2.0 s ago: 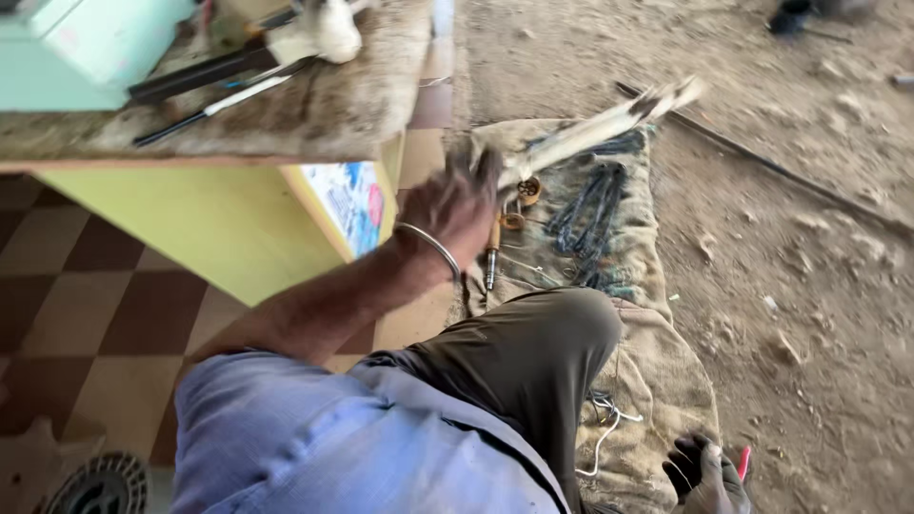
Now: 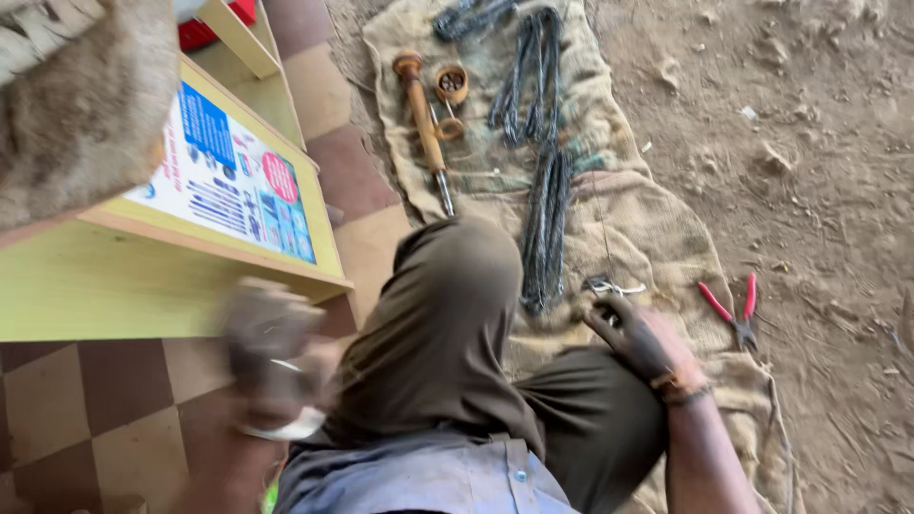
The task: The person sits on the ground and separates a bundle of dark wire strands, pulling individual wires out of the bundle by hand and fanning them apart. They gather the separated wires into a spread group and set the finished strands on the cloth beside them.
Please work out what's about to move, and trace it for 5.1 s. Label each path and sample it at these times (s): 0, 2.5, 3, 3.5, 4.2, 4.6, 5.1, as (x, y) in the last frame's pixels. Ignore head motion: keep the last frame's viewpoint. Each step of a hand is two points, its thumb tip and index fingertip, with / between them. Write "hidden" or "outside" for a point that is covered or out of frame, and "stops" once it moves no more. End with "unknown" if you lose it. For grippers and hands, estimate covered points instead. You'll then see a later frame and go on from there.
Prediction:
bunch of dark wire strands: (468, 19) outside outside outside (794, 87) (819, 259) (879, 279)
left hand: (316, 320)/(291, 296) (477, 18)/(472, 24) (503, 6)/(480, 13) outside/(461, 16) (673, 122)/(676, 136) (694, 261)/(694, 259) (707, 307)/(687, 313)

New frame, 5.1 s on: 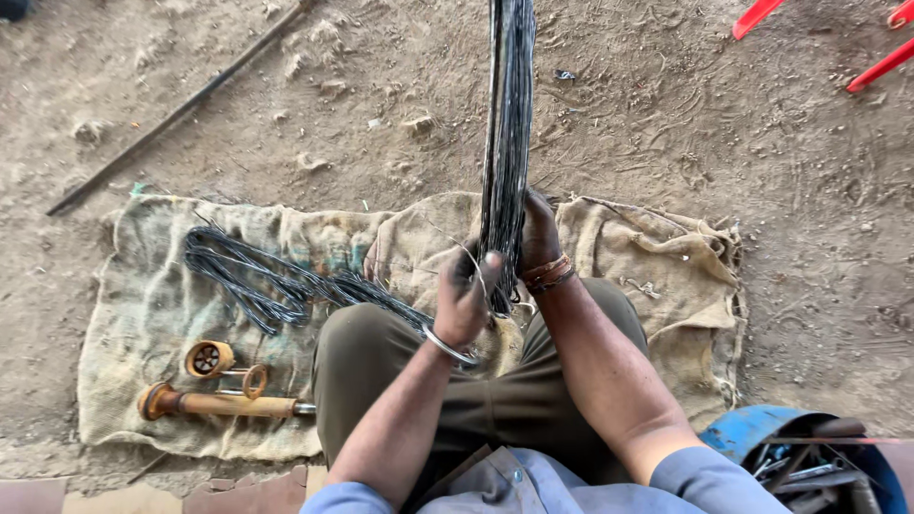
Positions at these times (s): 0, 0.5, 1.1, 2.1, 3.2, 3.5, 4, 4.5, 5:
bunch of dark wire strands: (506, 164) (447, 183) (434, 193) (424, 216) (351, 243) (403, 224) (460, 248) (347, 238) (253, 225)
folded dark wire bundle: hidden hidden hidden hidden (594, 239) (570, 253) stops
left hand: (492, 256)/(492, 268) (438, 223)/(439, 215) (418, 234)/(419, 233) (426, 242)/(421, 237) (355, 217)/(355, 223) (422, 207)/(419, 216) (450, 225)/(456, 231) (309, 209)/(326, 226) (260, 216)/(286, 244)
right hand: (519, 173)/(491, 173) (476, 184)/(448, 187) (463, 193)/(432, 194) (423, 219)/(409, 226) (569, 233)/(598, 232) (460, 165)/(462, 180) (489, 193)/(482, 198) (566, 140)/(548, 149) (715, 125)/(699, 122)

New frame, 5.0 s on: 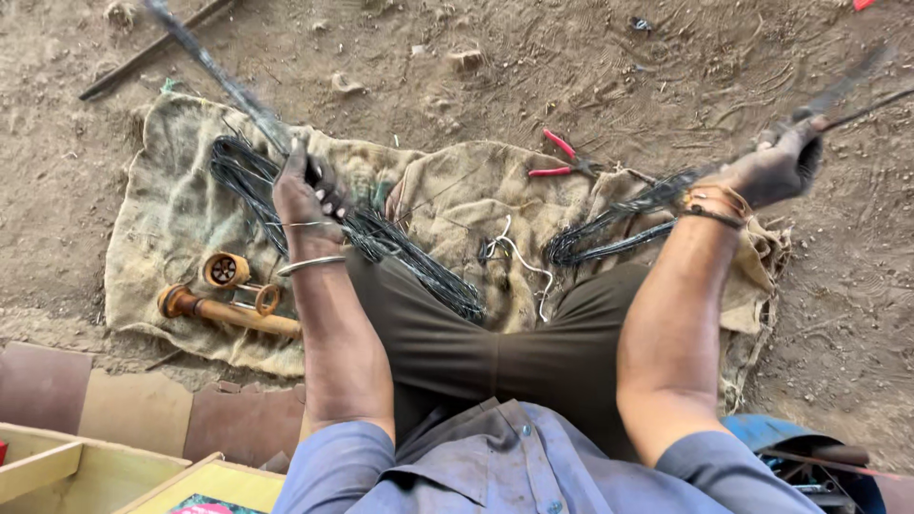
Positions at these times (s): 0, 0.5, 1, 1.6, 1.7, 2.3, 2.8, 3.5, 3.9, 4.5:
bunch of dark wire strands: (286, 146) (380, 147) (457, 177) (449, 158) (449, 156) (486, 186) (461, 184) (408, 146) (435, 148) (432, 151)
left hand: (294, 136)/(318, 171) (393, 127)/(390, 165) (465, 157)/(481, 173) (467, 152)/(479, 145) (468, 157)/(479, 152) (526, 206)/(532, 206) (511, 193)/(515, 187) (420, 156)/(433, 159) (441, 161)/(453, 164) (451, 165)/(462, 164)
right hand: (826, 107)/(805, 101) (744, 103)/(716, 103) (620, 110)/(609, 93) (476, 191)/(467, 184) (479, 199)/(474, 189) (535, 154)/(541, 142) (541, 156)/(542, 139) (496, 195)/(498, 188) (515, 161)/(520, 121) (512, 160)/(524, 142)

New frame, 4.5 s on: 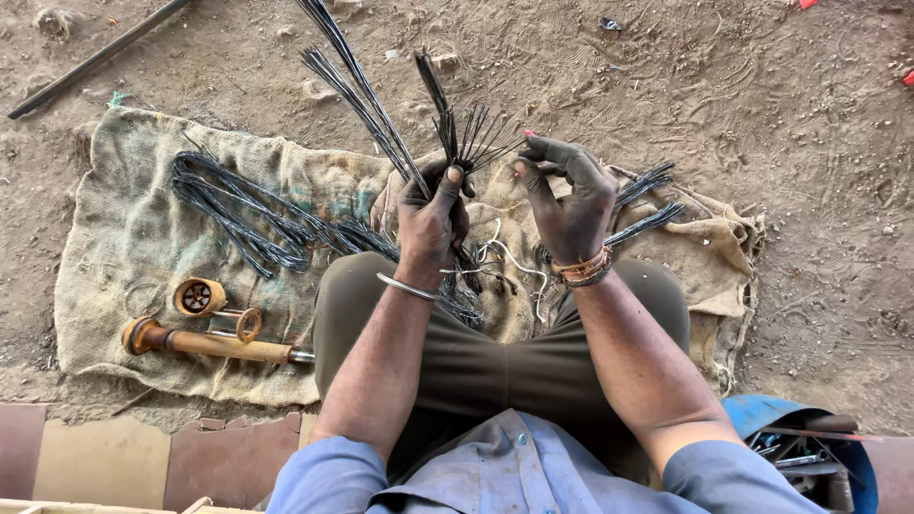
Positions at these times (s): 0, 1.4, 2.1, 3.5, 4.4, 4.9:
bunch of dark wire strands: (431, 157) (429, 155) (415, 161) (446, 168) (433, 165) (450, 170)
left hand: (452, 171)/(462, 170) (444, 166)/(450, 163) (436, 164)/(442, 164) (473, 182)/(478, 176) (460, 176)/(463, 167) (480, 188)/(481, 177)
right hand: (518, 162)/(531, 143) (521, 164)/(528, 117) (482, 243)/(470, 227) (520, 159)/(515, 120) (493, 201)/(507, 206) (516, 172)/(515, 126)

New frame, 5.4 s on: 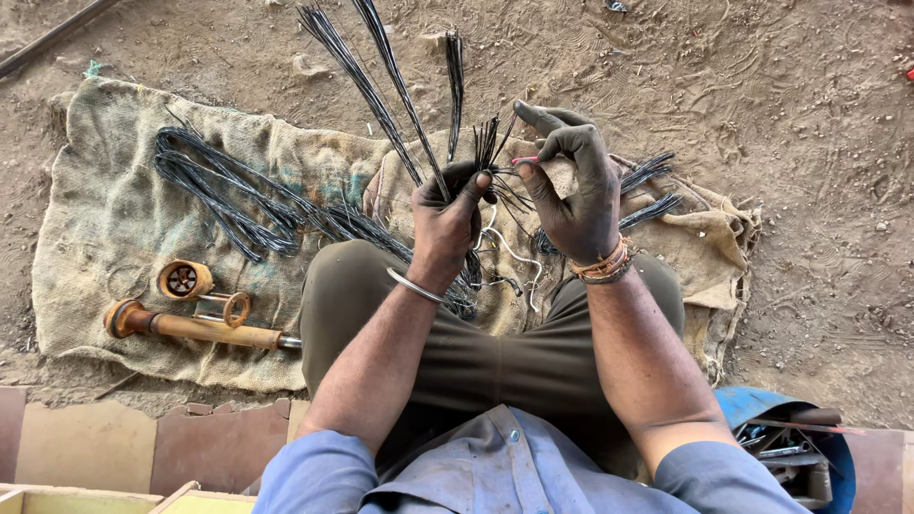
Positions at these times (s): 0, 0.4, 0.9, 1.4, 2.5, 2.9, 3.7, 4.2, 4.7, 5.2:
right hand: (517, 158)/(544, 153) (510, 196)/(520, 195) (564, 178)/(568, 84) (561, 163)/(528, 111) (556, 174)/(555, 112) (535, 157)/(521, 124) (520, 165)/(518, 150) (531, 185)/(527, 135) (470, 215)/(483, 156) (463, 217)/(481, 171)

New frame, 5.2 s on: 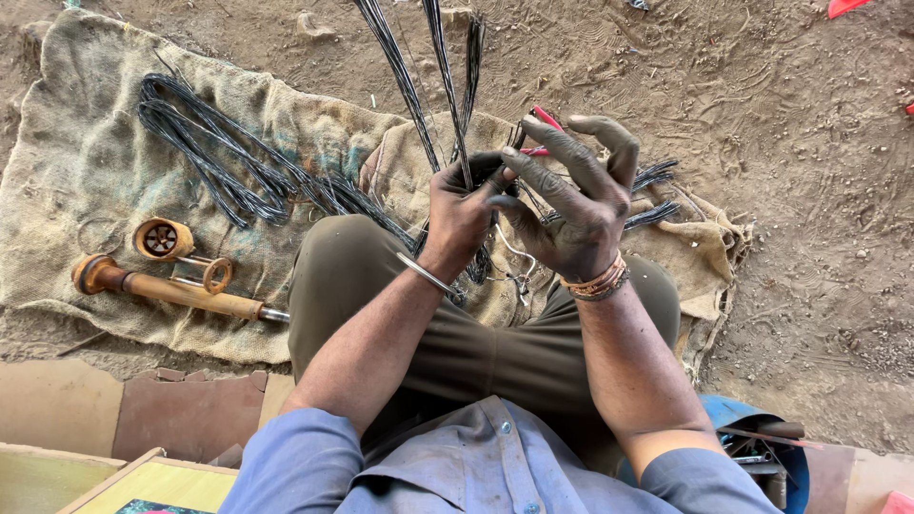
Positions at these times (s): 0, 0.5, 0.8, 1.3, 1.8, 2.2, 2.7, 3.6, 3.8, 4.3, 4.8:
left hand: (510, 173)/(512, 158) (498, 168)/(501, 149) (492, 165)/(496, 149) (511, 174)/(512, 158) (520, 185)/(523, 174) (514, 184)/(517, 171) (516, 184)/(518, 171) (515, 187)/(516, 173) (522, 186)/(523, 169) stops
right hand: (482, 200)/(507, 153) (466, 222)/(486, 186) (451, 244)/(469, 203) (506, 218)/(534, 122) (475, 205)/(514, 147) (479, 207)/(507, 146) (535, 208)/(609, 95) (515, 185)/(562, 127) (513, 184)/(556, 131) (515, 172)/(559, 143) (519, 173)/(557, 135)

